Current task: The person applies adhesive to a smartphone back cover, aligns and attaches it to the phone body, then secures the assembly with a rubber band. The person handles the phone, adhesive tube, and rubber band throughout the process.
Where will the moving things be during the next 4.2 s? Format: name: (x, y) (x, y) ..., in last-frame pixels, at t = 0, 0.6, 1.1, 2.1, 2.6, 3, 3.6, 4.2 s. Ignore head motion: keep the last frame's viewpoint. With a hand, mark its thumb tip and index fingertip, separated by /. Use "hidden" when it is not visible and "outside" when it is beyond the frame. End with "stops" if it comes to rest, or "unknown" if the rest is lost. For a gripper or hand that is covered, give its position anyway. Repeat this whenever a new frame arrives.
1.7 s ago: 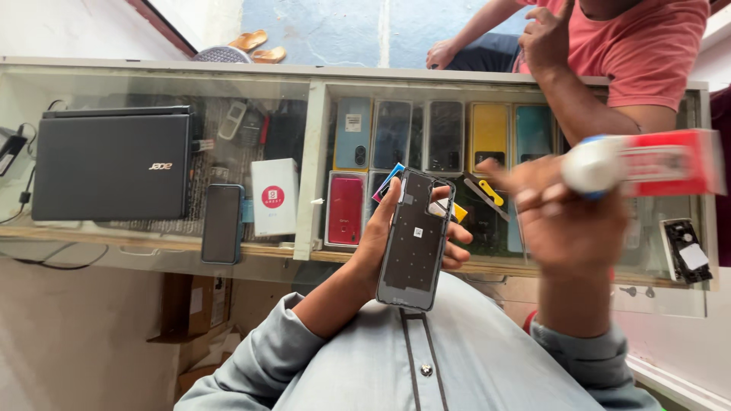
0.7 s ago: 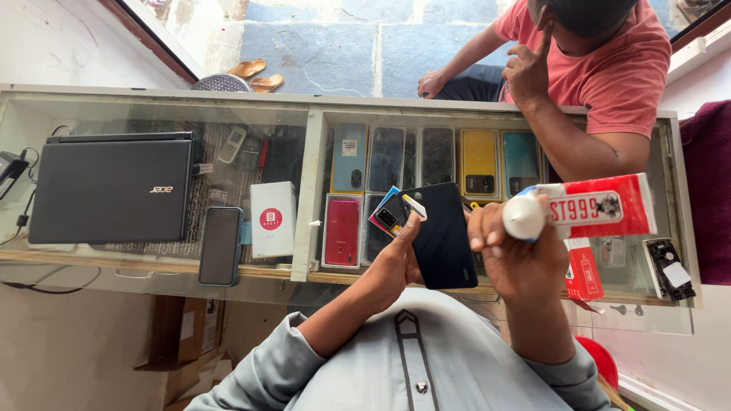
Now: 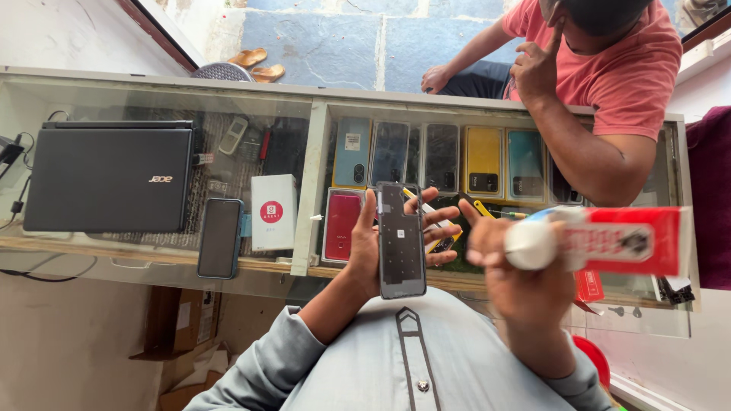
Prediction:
black phone back cover: (401, 240) (382, 229) (381, 235) (393, 245) (382, 240) (364, 232) (324, 229) (331, 233)
red and white adhesive tube: (605, 241) (602, 225) (586, 224) (586, 232) (576, 220) (588, 216) (678, 248) (565, 232)
left hand: (364, 190)/(433, 191) (329, 187)/(406, 167) (329, 191)/(412, 172) (348, 190)/(426, 184) (336, 195)/(403, 183) (317, 198)/(378, 182) (283, 208)/(325, 192) (310, 207)/(333, 204)
right hand: (564, 229)/(497, 265) (583, 206)/(534, 237) (563, 209)/(510, 241) (553, 219)/(499, 244) (557, 212)/(511, 248) (580, 211)/(564, 238) (686, 249)/(638, 254) (547, 213)/(504, 239)

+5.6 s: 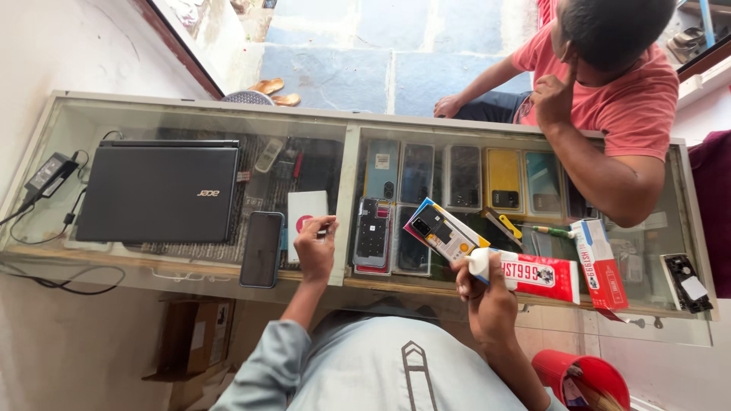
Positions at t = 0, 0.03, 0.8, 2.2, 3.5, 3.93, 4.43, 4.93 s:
red and white adhesive tube: (525, 273) (526, 272) (578, 251) (601, 272) (307, 204) (314, 202) stops
small white tube cap: (322, 232) (324, 234) hidden (493, 250) hidden hidden (297, 236) (297, 236)
left hand: (336, 222)/(333, 217) (341, 223)/(338, 217) (457, 244)/(457, 234) (476, 248)/(472, 239) (293, 220)/(294, 230) (309, 228)/(287, 222) (422, 353)/(431, 349) unknown
right hand: (500, 255)/(460, 264) (498, 255)/(458, 259) (544, 235)/(497, 220) (543, 246)/(504, 227) (492, 250)/(484, 262) (473, 256)/(474, 256) (360, 268)/(396, 230) (357, 256)/(396, 214)

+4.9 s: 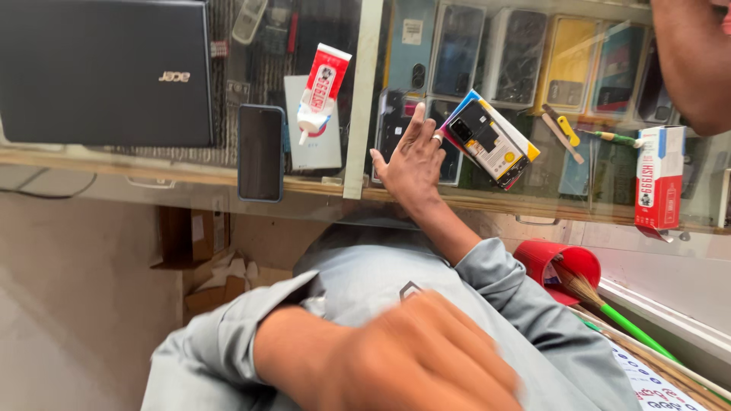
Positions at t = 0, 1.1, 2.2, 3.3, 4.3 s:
black phone back cover: (394, 128) (457, 188) (527, 180) (522, 165) (570, 134)
right hand: (372, 152)/(428, 101) (530, 183)/(467, 167) (540, 161)/(482, 177) (545, 158)/(490, 160) (552, 169)/(552, 128)

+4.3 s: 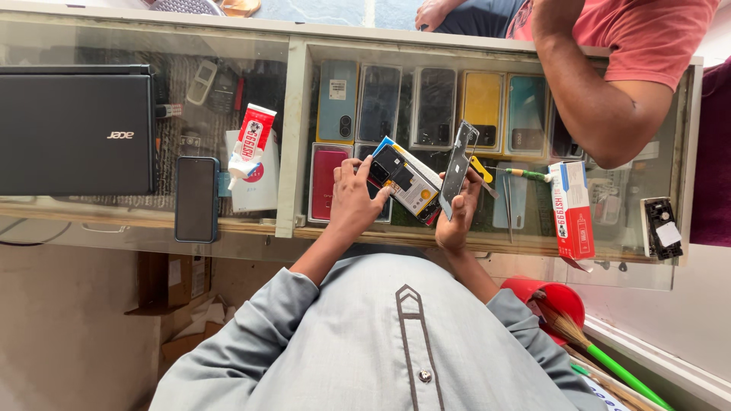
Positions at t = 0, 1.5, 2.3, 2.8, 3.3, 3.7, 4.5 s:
black phone back cover: (458, 169) (567, 176) (400, 194) (398, 197) (398, 198) (400, 201) (431, 211)
smartphone body with exposed battery: (407, 185) (380, 195) (396, 199) (397, 200) (397, 201) (400, 203) (432, 210)
left hand: (389, 189)/(368, 158) (346, 157)/(390, 152) (319, 163)/(399, 134) (318, 171)/(400, 134) (327, 177)/(402, 135) (383, 201)/(406, 137) (386, 187)/(407, 178)
right hand: (461, 200)/(465, 167) (560, 224)/(541, 165) (391, 234)/(436, 177) (392, 240)/(436, 180) (393, 243)/(438, 182) (396, 246)/(439, 185) (453, 222)/(451, 219)

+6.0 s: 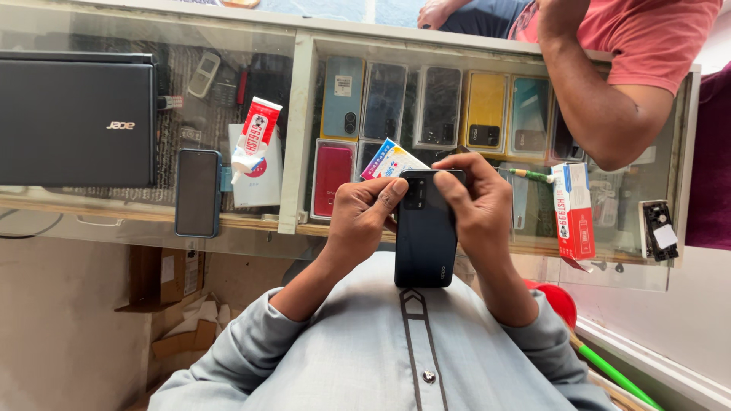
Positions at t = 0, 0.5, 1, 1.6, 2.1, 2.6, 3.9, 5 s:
black phone back cover: (427, 228) (425, 228) (417, 232) (418, 219) (421, 203) (431, 210) (420, 209) (409, 190)
smartphone body with exposed battery: (427, 228) (425, 228) (417, 232) (418, 219) (424, 198) (432, 206) (420, 203) (409, 184)
left hand: (402, 184)/(418, 193) (418, 181)/(420, 190) (414, 183)/(416, 187) (406, 179)/(409, 174) (395, 186)/(399, 162) (382, 194)/(386, 178) (360, 185)/(367, 179) (350, 176)/(355, 168)
right hand: (440, 179)/(440, 175) (450, 183)/(445, 182) (440, 182)/(431, 184) (436, 188)/(434, 187) (440, 200)/(448, 193) (439, 218)/(447, 197) (475, 225)/(487, 207) (475, 223)/(495, 188)

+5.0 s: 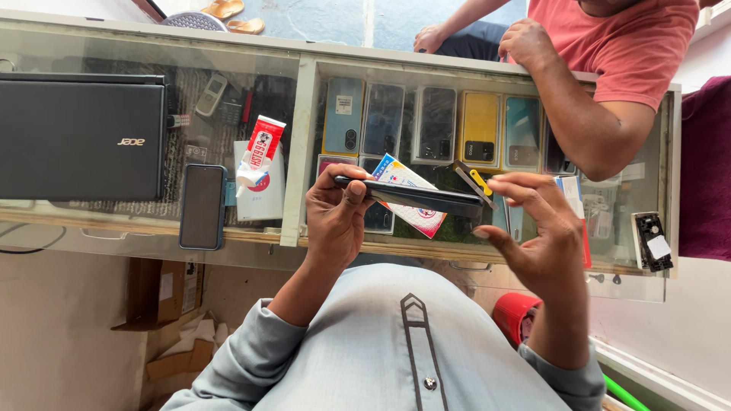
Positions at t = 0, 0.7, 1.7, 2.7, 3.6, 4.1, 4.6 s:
black phone back cover: (411, 198) (423, 207) (413, 213) (400, 221) (419, 220) (434, 222) (448, 231)
smartphone body with exposed battery: (411, 192) (423, 201) (413, 213) (400, 221) (419, 220) (434, 220) (448, 231)
left hand: (355, 185)/(360, 178) (392, 196)/(392, 184) (389, 199)/(406, 205) (398, 203)/(413, 196) (420, 220)/(418, 207) (426, 232)/(416, 219) (446, 240)/(433, 226)
right hand: (475, 227)/(493, 193) (439, 206)/(452, 196) (425, 215)/(450, 160) (426, 215)/(429, 170) (483, 187)/(478, 192) (468, 222)/(467, 206) (471, 220)/(480, 221)

